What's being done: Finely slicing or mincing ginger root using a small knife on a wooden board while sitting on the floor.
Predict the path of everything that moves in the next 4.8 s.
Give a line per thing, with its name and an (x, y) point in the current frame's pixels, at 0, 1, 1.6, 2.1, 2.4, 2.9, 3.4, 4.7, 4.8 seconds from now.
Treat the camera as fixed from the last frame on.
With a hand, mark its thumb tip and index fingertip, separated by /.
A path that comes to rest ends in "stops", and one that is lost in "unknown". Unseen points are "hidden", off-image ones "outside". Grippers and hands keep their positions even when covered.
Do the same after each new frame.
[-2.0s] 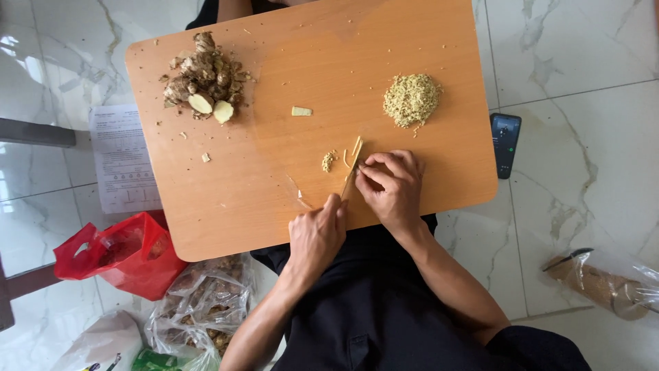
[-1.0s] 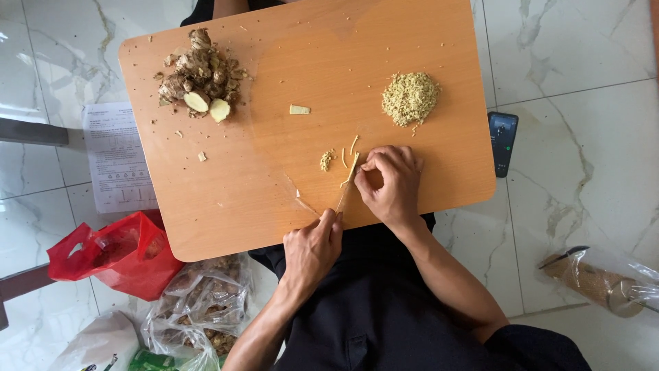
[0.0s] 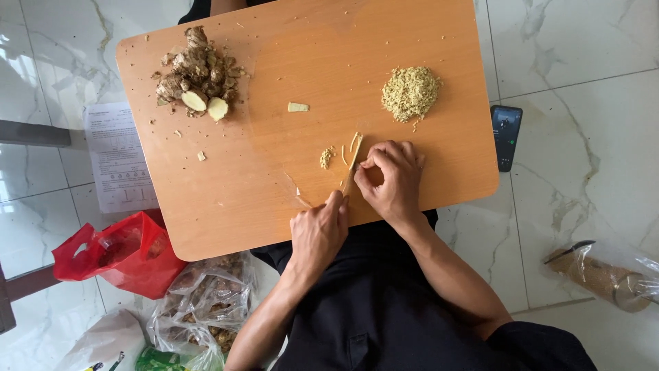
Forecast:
small knife with yellow handle: (347, 179) (327, 205) (322, 207) (323, 204) (325, 209) (305, 205) (310, 198) (301, 194) (301, 194)
bunch of thin ginger strips: (353, 157) (351, 181) (353, 182) (345, 173) (356, 164) (357, 162) (358, 170) stops
left hand: (346, 200)/(336, 211) (309, 218)/(300, 224) (289, 212)/(293, 222) (288, 211)/(290, 222) (299, 220)/(287, 228) (296, 221)/(279, 226) (298, 215)/(279, 219) (294, 212)/(275, 216) (293, 212)/(274, 216)
right hand: (361, 167)/(366, 171) (353, 194)/(350, 179) (346, 180)/(351, 181) (340, 187)/(345, 187) (357, 154)/(357, 151) (351, 180)/(346, 150) (355, 180)/(356, 167) (357, 178)/(354, 160) (355, 176)/(356, 166)

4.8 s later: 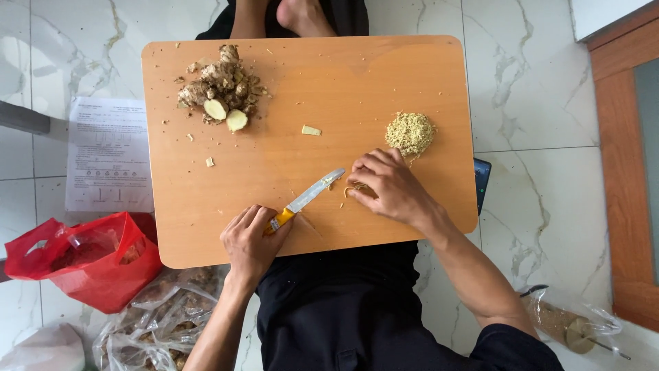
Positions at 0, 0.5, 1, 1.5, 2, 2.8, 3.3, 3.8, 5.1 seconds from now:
small knife with yellow handle: (303, 200) (303, 199) (305, 200) (330, 205) (332, 201) (312, 200) (310, 200) (325, 223) (338, 208)
bunch of thin ginger strips: (355, 188) (360, 184) (358, 186) (362, 181) (359, 187) (352, 151) (357, 147) stops
small pinch of ginger strips: hidden hidden hidden hidden hidden hidden (363, 159) (360, 155) (356, 192)
left hand: (291, 216)/(274, 217) (290, 216)/(273, 217) (293, 217)/(275, 218) (316, 225)/(319, 206) (321, 233)/(323, 208) (299, 234)/(303, 213) (297, 233)/(299, 213) (310, 249)/(314, 229) (322, 232)/(329, 218)
right hand: (351, 191)/(352, 183) (362, 175)/(365, 174) (360, 185)/(363, 178) (357, 185)/(366, 177) (367, 191)/(368, 187) (355, 148)/(362, 145) (361, 144)/(362, 141) (367, 156)/(372, 152) (360, 196)/(368, 198)

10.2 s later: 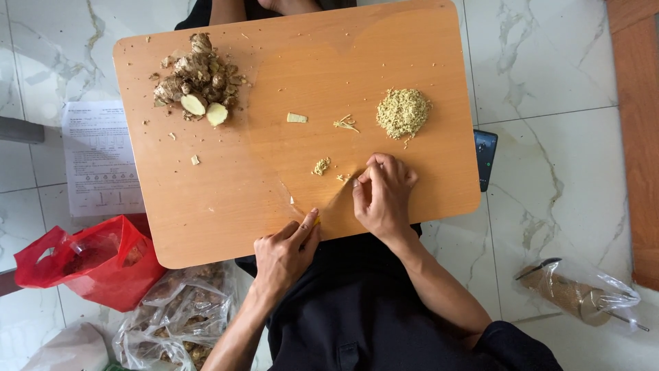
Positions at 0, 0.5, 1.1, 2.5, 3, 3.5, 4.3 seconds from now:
small knife with yellow handle: (327, 201) (329, 203) (325, 200) (312, 196) (307, 194) (333, 192) (323, 192)
single thin ginger strip: hidden hidden hidden (353, 131) (352, 132) (381, 162) (344, 171)
left hand: (316, 225)/(319, 212) (318, 226)/(321, 213) (313, 223)/(317, 209) (305, 222)/(306, 207) (298, 219)/(300, 204) (325, 218)/(324, 203) (313, 216)/(316, 202)
right hand: (358, 182)/(362, 181) (356, 183)/(362, 181) (349, 182)/(359, 180) (358, 135)/(359, 131) (360, 135)/(364, 133) (389, 168)/(393, 169) (350, 178)/(355, 178)

